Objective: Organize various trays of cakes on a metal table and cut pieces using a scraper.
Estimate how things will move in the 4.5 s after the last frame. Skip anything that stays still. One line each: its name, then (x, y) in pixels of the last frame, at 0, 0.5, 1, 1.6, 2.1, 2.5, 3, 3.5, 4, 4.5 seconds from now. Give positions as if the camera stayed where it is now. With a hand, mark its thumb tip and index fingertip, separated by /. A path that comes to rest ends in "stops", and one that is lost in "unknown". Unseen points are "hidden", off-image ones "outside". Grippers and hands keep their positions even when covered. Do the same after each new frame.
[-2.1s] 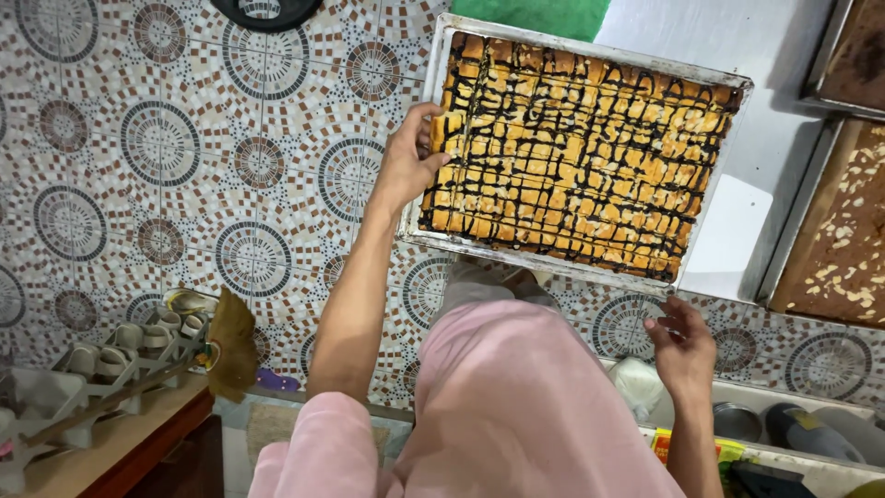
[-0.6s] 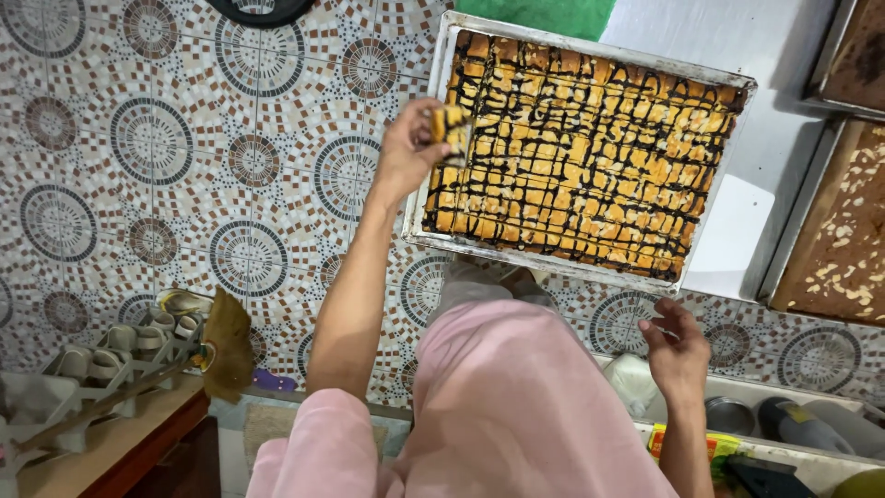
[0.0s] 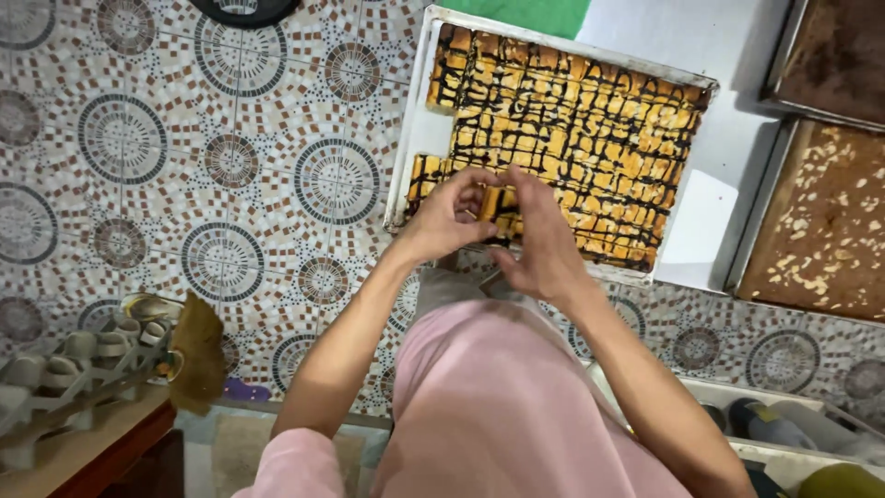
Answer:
small chocolate-drizzled cake piece: (501, 210) (506, 221) (520, 220) (534, 223) (544, 220) (552, 221) (571, 227) (574, 231) (610, 245) (764, 342)
short strip of chocolate-drizzled cake: (423, 184) (423, 184) (433, 188) (435, 158) (432, 146) stops
left hand: (495, 232)/(495, 181) (443, 220)/(420, 135) (417, 229)/(453, 149) (423, 198)/(460, 120) (422, 186)/(429, 101) (426, 179)/(424, 103) (439, 69)/(444, 19) (438, 83)/(440, 36) (429, 125)/(434, 92) (441, 173)/(402, 146)
right hand: (490, 251)/(513, 170) (489, 246)/(528, 172) (504, 244)/(554, 178) (516, 245)/(568, 188) (525, 243)/(581, 189) (533, 243)/(589, 191) (552, 247)/(608, 202) (556, 251)/(614, 208) (590, 268)/(654, 217) (745, 362)/(807, 320)

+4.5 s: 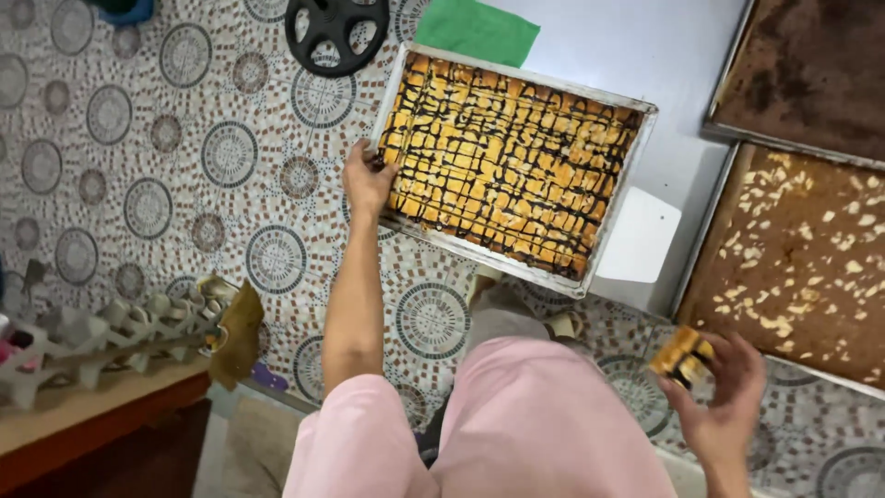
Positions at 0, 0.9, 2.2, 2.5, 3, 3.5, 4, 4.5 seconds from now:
small chocolate-drizzled cake piece: (683, 357) (642, 315) (586, 293) (575, 299) (566, 302) (567, 298) (560, 290) (561, 293)
left hand: (397, 164)/(369, 139) (387, 155)/(381, 136) (388, 146)/(388, 125) (386, 141)/(380, 124) (375, 169)/(372, 125) (378, 164)/(375, 122) (383, 166)/(373, 126) (393, 209)/(395, 164)
right hand: (661, 377)/(730, 337) (627, 337)/(685, 294) (571, 312)/(624, 277) (557, 318)/(612, 283) (550, 322)/(603, 286) (548, 317)/(603, 281) (541, 311)/(593, 272) (541, 312)/(595, 274)

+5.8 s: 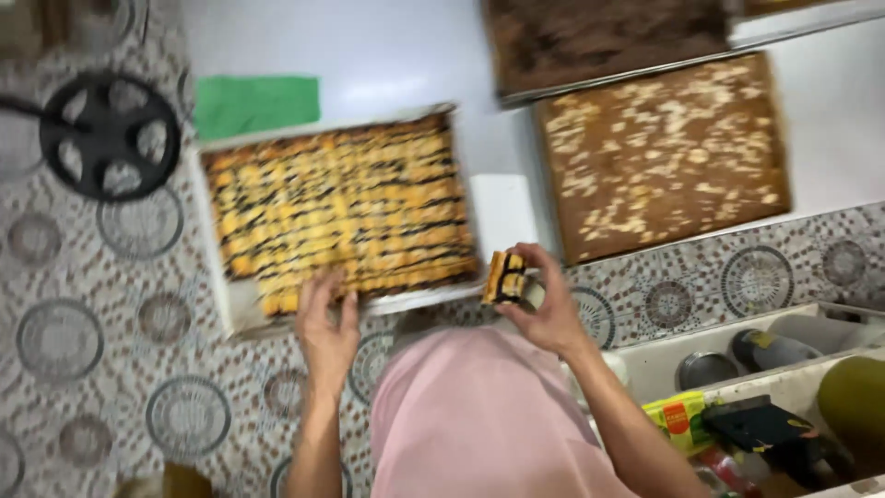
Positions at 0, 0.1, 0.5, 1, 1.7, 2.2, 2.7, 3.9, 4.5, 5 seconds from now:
small chocolate-drizzled cake piece: (505, 279) (544, 276) (728, 289) (750, 292) (855, 130) (855, 66) (855, 60) outside stops
white plastic scraper: (503, 216) (503, 216) (509, 223) (492, 218) (590, 152) (841, 146) (826, 162) outside outside outside
left hand: (354, 292)/(345, 268) (405, 288)/(403, 264) (516, 262)/(518, 182) (507, 223)/(497, 165) (583, 129)/(565, 121) (836, 115)/(834, 118) (813, 134)/(806, 133) outside outside outside
right hand: (499, 309)/(526, 246) (538, 308)/(567, 246) (724, 310)/(760, 263) (751, 305)/(791, 270) (849, 142)/outside (868, 83)/(884, 31) (879, 69)/(884, 20) outside outside outside

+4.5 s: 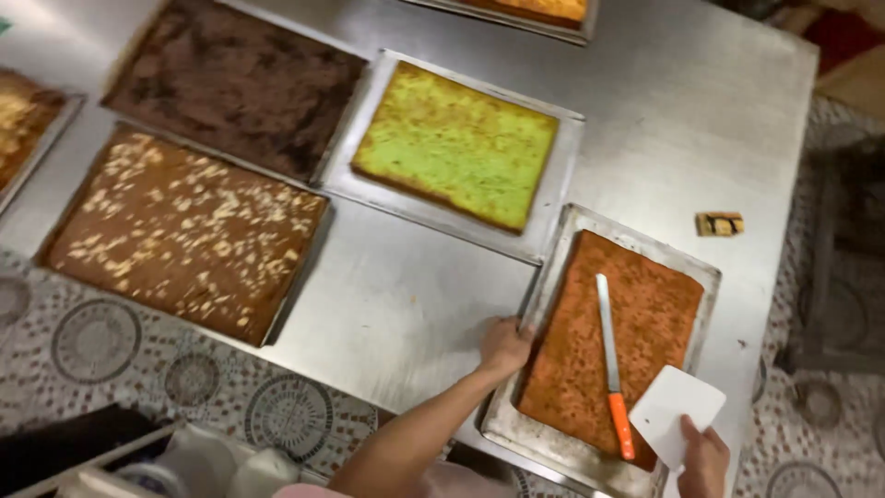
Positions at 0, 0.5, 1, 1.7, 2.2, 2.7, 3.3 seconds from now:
small chocolate-drizzled cake piece: (719, 224) (719, 224) (719, 224) (719, 224) (719, 224) (724, 219) (653, 221)
white plastic scraper: (676, 414) (701, 422) (663, 366) (495, 245) (619, 261) (617, 163) (617, 163)
tray of orange-brown cake: (610, 349) (619, 354) (552, 354) (422, 316) (423, 332) stops
long knife with orange handle: (613, 373) (613, 373) (613, 373) (613, 373) (445, 320) (583, 349) (689, 262)
left hand: (533, 323)/(525, 333) (542, 325)/(539, 351) (451, 395)/(462, 402) (413, 407)/(422, 419) (479, 351)/(503, 316) (614, 371)/(589, 364) (784, 253)/(794, 248)
right hand: (683, 414)/(685, 432) (708, 417)/(705, 425) (678, 379)/(671, 358) (508, 247)/(505, 239) (626, 266)/(631, 253) (717, 228)/(745, 194) (670, 236)/(650, 196)

